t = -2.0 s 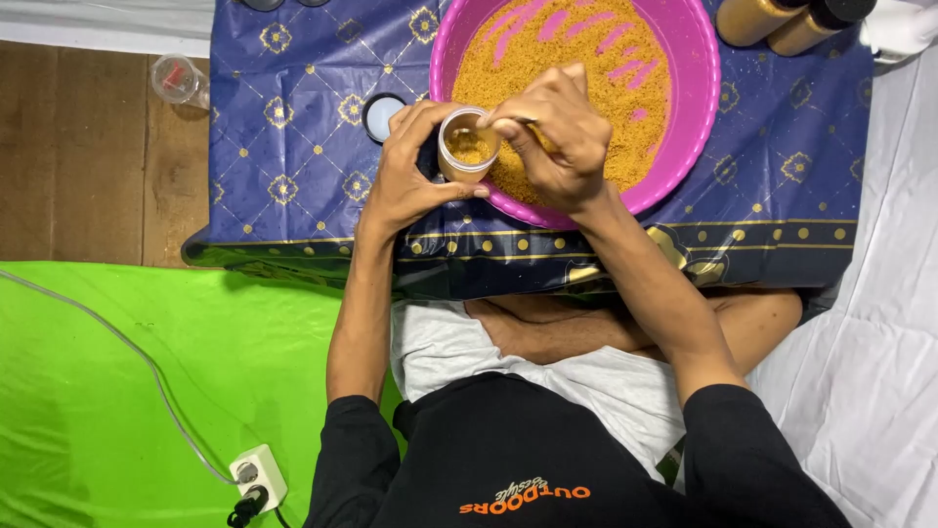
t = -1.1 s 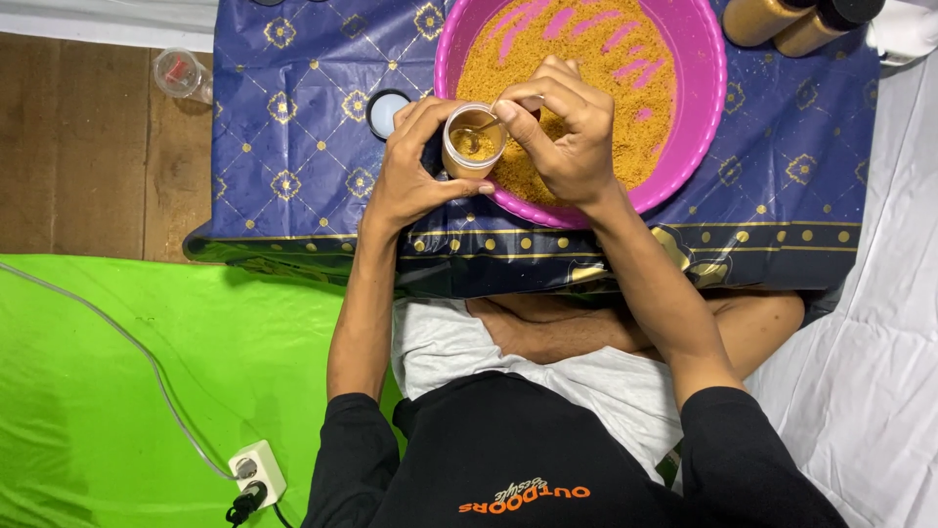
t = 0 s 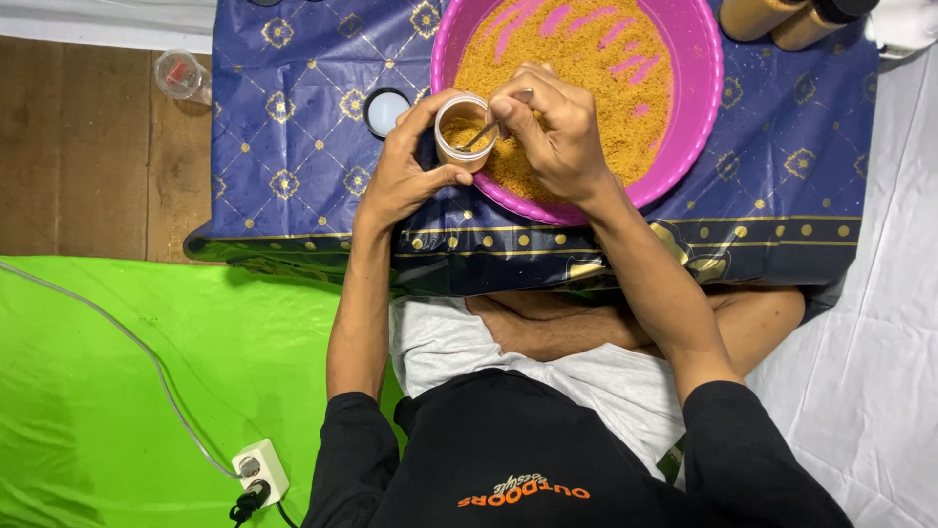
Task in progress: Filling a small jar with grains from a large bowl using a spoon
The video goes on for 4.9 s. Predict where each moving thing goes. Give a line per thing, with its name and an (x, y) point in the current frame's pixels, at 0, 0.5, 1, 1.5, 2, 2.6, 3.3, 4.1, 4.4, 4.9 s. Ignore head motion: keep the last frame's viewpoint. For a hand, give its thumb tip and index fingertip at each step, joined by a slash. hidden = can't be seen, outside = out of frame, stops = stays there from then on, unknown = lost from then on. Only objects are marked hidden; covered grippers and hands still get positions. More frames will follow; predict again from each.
left hand: (479, 186)/(466, 99) (480, 179)/(468, 97) (480, 173)/(479, 100) (479, 178)/(474, 102) (493, 192)/(469, 115) (501, 191)/(479, 105) (501, 195)/(480, 109) (477, 185)/(470, 104) (459, 191)/(467, 104) (484, 177)/(479, 99)
right hand: (491, 104)/(491, 124) (508, 86)/(507, 112) (482, 94)/(492, 115) (511, 89)/(502, 106) (475, 119)/(478, 127) (508, 112)/(504, 116) (509, 88)/(500, 107) (495, 111)/(492, 120) (497, 89)/(500, 105) (474, 116)/(478, 119)

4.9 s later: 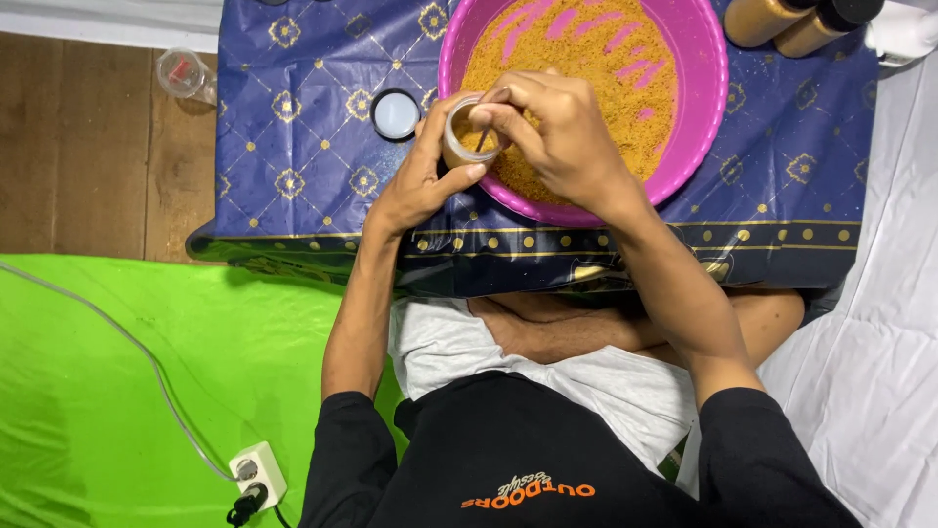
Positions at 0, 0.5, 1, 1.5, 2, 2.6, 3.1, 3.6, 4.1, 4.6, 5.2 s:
left hand: (482, 176)/(476, 99) (485, 174)/(469, 94) (498, 191)/(475, 100) (496, 179)/(473, 98) (495, 186)/(472, 100) (487, 177)/(483, 103) (483, 174)/(483, 98) (489, 175)/(483, 103) (490, 182)/(463, 97) (493, 193)/(462, 86) (492, 184)/(470, 93)
right hand: (474, 114)/(477, 117) (486, 94)/(486, 112) (474, 102)/(478, 116) (469, 118)/(474, 126) (488, 97)/(481, 116) (479, 106)/(482, 125) (504, 87)/(497, 116) (489, 107)/(488, 125) (472, 115)/(476, 137) (487, 101)/(487, 128) (488, 106)/(485, 126)

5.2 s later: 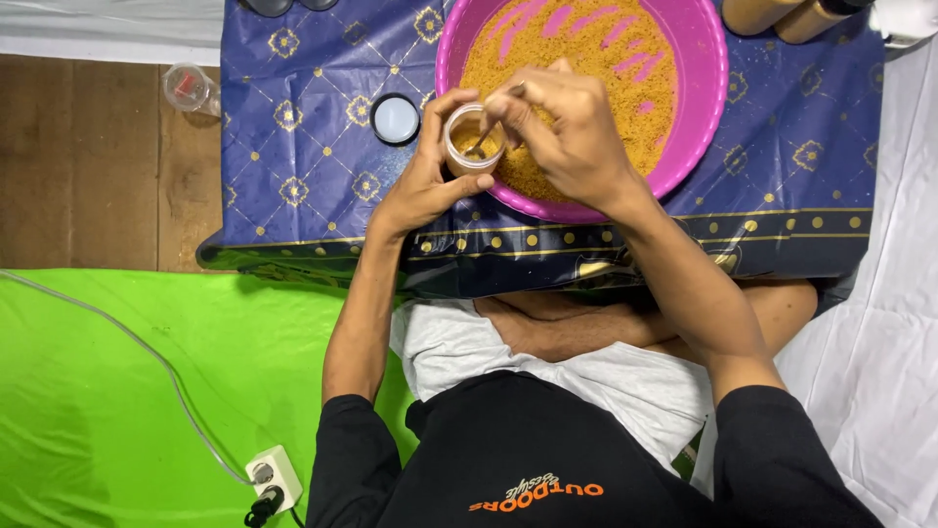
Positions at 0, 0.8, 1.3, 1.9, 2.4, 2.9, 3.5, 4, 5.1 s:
small metal spoon: (492, 125) (504, 121) (491, 135) (508, 128) (500, 141) (502, 138) (508, 126) (501, 128) (579, 88)
left hand: (494, 184)/(470, 93) (486, 173)/(484, 99) (500, 195)/(489, 112) (495, 192)/(490, 113) (488, 195)/(488, 119) (496, 195)/(487, 125) (483, 193)/(477, 119) (484, 197)/(481, 115) (485, 184)/(469, 111)
right hand: (486, 106)/(484, 125) (502, 95)/(505, 125) (488, 120)/(485, 131) (503, 104)/(508, 130) (496, 124)/(497, 146) (496, 120)/(498, 143) (511, 105)/(515, 128) (505, 103)/(506, 126) (600, 61)/(581, 83)

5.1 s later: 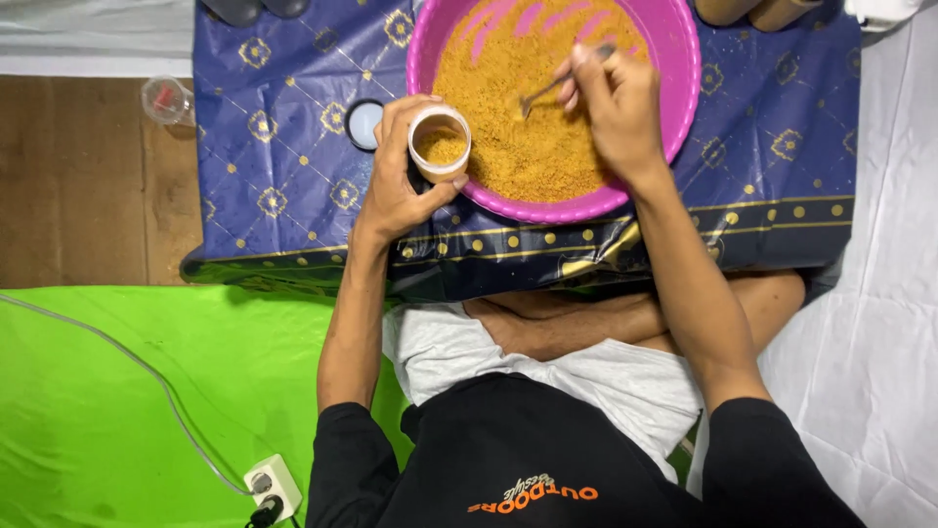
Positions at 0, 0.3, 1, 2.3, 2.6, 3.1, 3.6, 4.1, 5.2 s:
small clear plastic jar: (438, 142) (443, 147) (459, 150) (450, 152) stops
small metal spoon: (557, 82) (556, 94) (566, 71) (473, 137) (473, 139) (474, 135) (469, 142) (471, 138) (477, 136)
left hand: (467, 184)/(446, 111) (469, 187)/(451, 118) (481, 195)/(458, 119) (483, 193)/(459, 121) (491, 197)/(459, 117) (466, 194)/(456, 110) stops
right hand: (577, 53)/(559, 77) (570, 68)/(556, 88) (618, 18)/(590, 42) (481, 114)/(474, 125) (477, 115)/(466, 128) (486, 109)/(476, 125) (468, 118)/(465, 141) (470, 115)/(470, 141) (474, 111)/(478, 141)

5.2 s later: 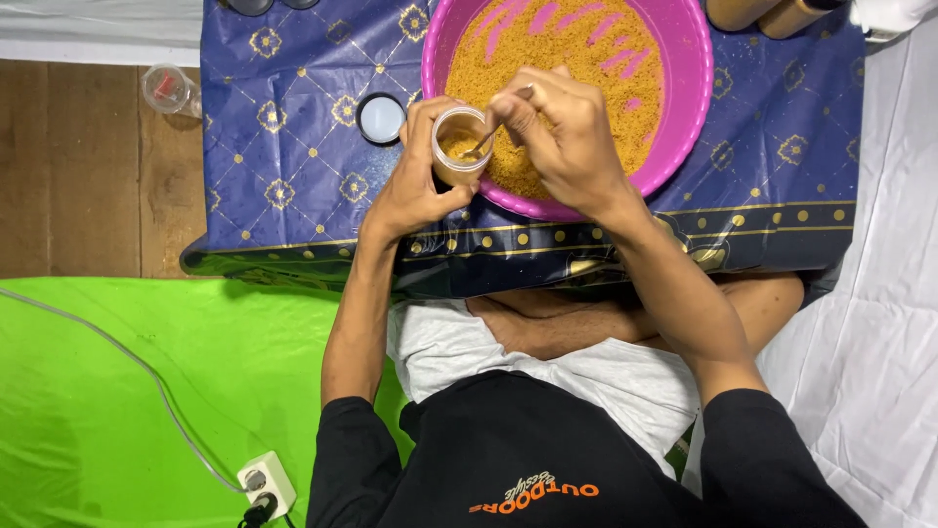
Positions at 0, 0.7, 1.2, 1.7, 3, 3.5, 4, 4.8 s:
small metal spoon: (494, 129) (574, 100) (594, 83) (514, 128) (491, 139) (502, 128) (490, 141) (492, 134)
left hand: (475, 192)/(467, 108) (485, 185)/(464, 105) (490, 189)/(472, 109) (493, 192)/(480, 115) (484, 184)/(474, 112) (486, 191)/(472, 117) (498, 198)/(476, 120) (500, 194)/(463, 109)
right hand: (494, 103)/(494, 134) (590, 68)/(578, 93) (641, 37)/(615, 58) (528, 133)/(516, 130) (492, 109)/(489, 139) (509, 94)/(502, 125) (481, 124)/(484, 147) (491, 102)/(489, 116)

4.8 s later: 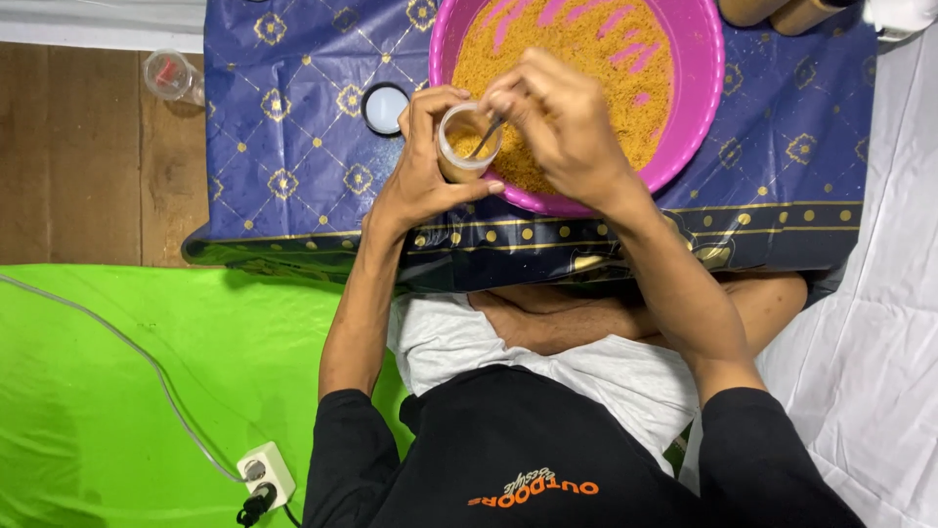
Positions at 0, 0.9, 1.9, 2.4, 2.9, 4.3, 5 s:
left hand: (502, 189)/(465, 102) (500, 187)/(469, 103) (500, 193)/(476, 115) stops
right hand: (494, 94)/(491, 108) (497, 93)/(498, 101) (487, 85)/(484, 88) (479, 104)/(478, 110) (491, 91)/(492, 98) (480, 102)/(479, 105) (493, 100)/(491, 109)

